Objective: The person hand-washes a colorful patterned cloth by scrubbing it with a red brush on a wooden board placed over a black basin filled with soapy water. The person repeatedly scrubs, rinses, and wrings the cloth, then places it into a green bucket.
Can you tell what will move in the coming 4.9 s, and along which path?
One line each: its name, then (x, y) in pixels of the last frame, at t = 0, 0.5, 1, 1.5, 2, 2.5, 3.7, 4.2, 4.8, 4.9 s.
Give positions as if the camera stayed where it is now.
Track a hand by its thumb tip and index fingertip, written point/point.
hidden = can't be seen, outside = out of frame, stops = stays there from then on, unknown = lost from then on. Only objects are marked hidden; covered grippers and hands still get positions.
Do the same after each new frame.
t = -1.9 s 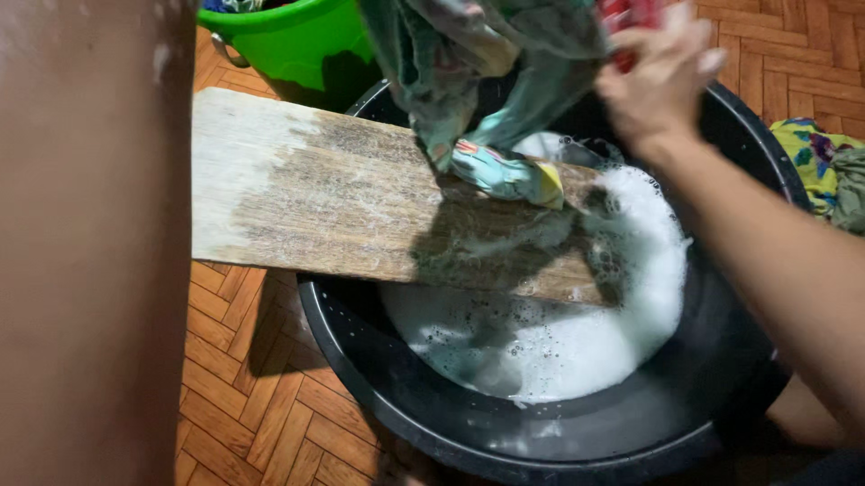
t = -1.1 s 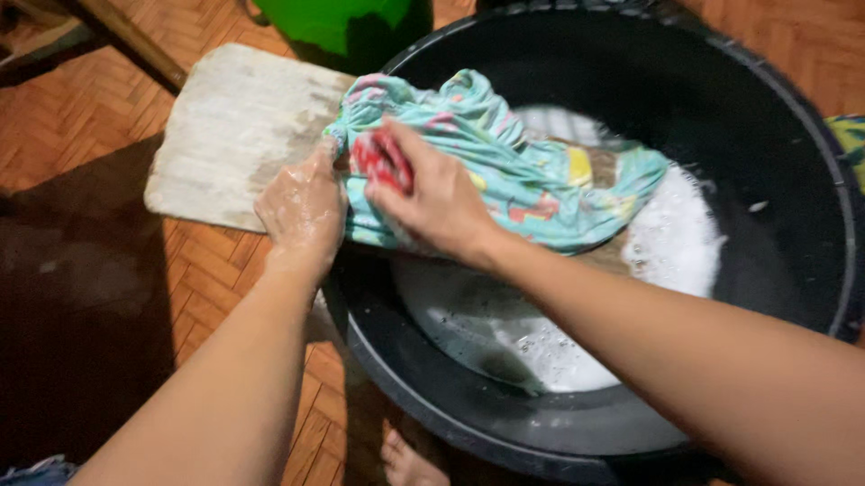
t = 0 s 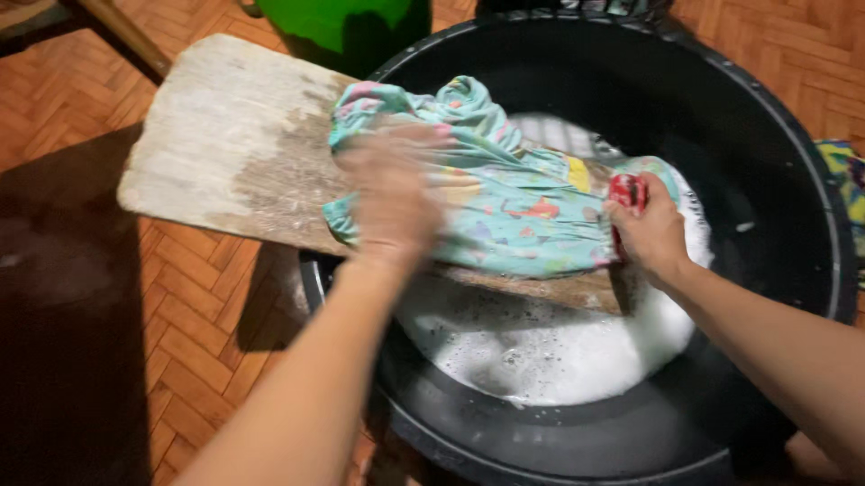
mint green patterned cloth: (480, 189) (446, 148) (407, 162) (409, 164) (427, 164) (451, 150) (508, 111) (478, 112) (481, 163) (485, 163)
red scrub brush: (626, 200) (664, 186) (440, 174) (453, 149) (635, 194) (668, 214) stops
left hand: (438, 187)/(421, 152) (438, 191)/(439, 192) (305, 184)/(316, 187) (303, 183)/(319, 182) (306, 177)/(317, 180) (407, 199)/(375, 116) (487, 48)/(492, 25) (388, 65)/(482, 90) (478, 86)/(484, 101) (478, 99)/(478, 111)
right hand: (610, 201)/(642, 169) (663, 160)/(667, 154) (442, 195)/(442, 159) (473, 174)/(478, 138) (605, 205)/(642, 151) (537, 170)/(525, 153) (483, 56)/outside (436, 104)/(350, 135) (453, 236)/(448, 230) (455, 246)/(450, 226)

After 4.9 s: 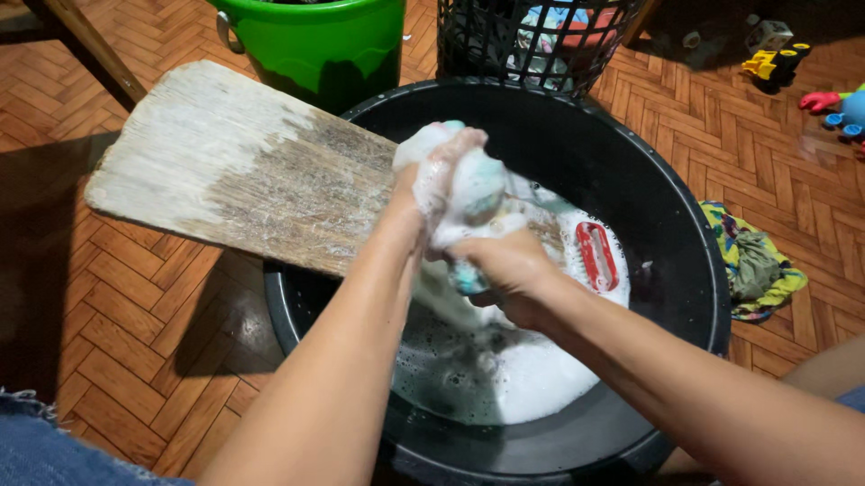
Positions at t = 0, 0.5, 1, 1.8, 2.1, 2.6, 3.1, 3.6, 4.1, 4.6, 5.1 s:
mint green patterned cloth: (466, 192) (453, 210) (486, 265) (380, 18) outside outside stops
pink patterned cloth: hidden hidden outside outside outside outside outside outside (487, 358) (485, 349) (478, 350)
left hand: (475, 134)/(471, 145) (445, 158)/(438, 173) (429, 256)/(374, 165) (417, 259)/(397, 184) (430, 269)/(405, 182) (421, 225)/(419, 186) (426, 207)/(427, 158) (458, 277)/(419, 166) (474, 321)/(475, 292) (469, 340)/(445, 321) (439, 367)/(421, 347)
right hand: (447, 248)/(442, 233) (440, 263)/(447, 255) (475, 279)/(481, 279) outside outside (380, 52)/(389, 43) (352, 229)/(351, 189) (533, 57)/(526, 42) (516, 335)/(505, 317) (505, 375)/(509, 354) (504, 371)/(500, 355)

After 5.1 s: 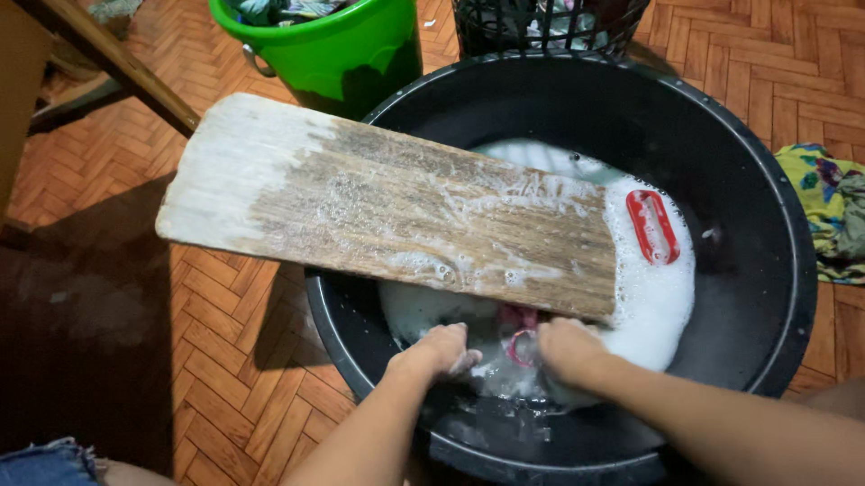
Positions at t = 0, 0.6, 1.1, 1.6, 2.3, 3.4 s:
pink patterned cloth: (518, 335) (528, 275) (539, 252) (554, 259) (536, 244) (507, 311)
left hand: (476, 354)/(459, 336) (492, 280)/(517, 306) (458, 220)/(433, 204) (515, 186)/(503, 190) (463, 194)/(473, 201) (428, 335)/(436, 321)
right hand: (542, 355)/(538, 339) (524, 209)/(531, 232) (623, 189)/(626, 188) (513, 206)/(498, 174) (587, 262)/(585, 251) (531, 359)/(524, 352)

